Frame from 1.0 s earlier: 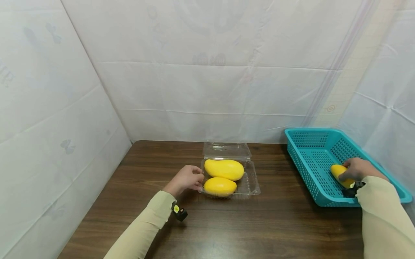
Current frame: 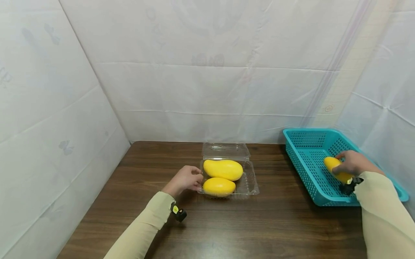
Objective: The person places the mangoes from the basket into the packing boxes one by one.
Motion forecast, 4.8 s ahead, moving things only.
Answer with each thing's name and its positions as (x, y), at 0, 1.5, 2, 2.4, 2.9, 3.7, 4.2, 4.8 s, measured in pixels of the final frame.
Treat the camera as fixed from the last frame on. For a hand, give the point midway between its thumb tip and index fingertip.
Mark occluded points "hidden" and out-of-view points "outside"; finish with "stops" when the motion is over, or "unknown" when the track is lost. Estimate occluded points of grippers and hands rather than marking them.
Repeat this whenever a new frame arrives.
small yellow mango: (337, 169) (330, 164) (329, 163) (328, 163) (322, 162) (311, 160) (301, 161) (287, 163)
right hand: (333, 166) (323, 161) (322, 161) (320, 161) (313, 161) (304, 160) (295, 162) (281, 165)

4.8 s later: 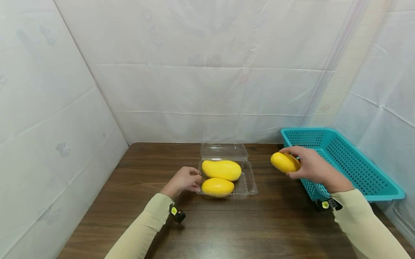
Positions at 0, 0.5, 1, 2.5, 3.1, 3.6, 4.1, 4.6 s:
small yellow mango: (285, 163) (275, 164) (266, 166) (239, 177) (237, 180) (237, 181) stops
right hand: (279, 164) (269, 165) (260, 167) (232, 179) (230, 182) stops

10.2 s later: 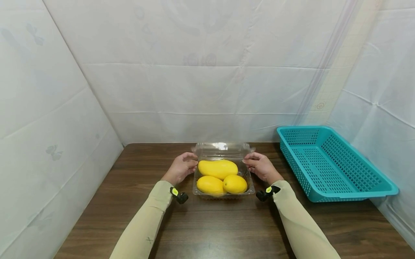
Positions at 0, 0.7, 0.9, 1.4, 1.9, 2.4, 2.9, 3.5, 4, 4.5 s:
left hand: (192, 160) (193, 162) (192, 162) (189, 165) (190, 179) (191, 186) stops
right hand: (239, 160) (242, 160) (244, 159) (249, 170) (248, 179) (247, 183) stops

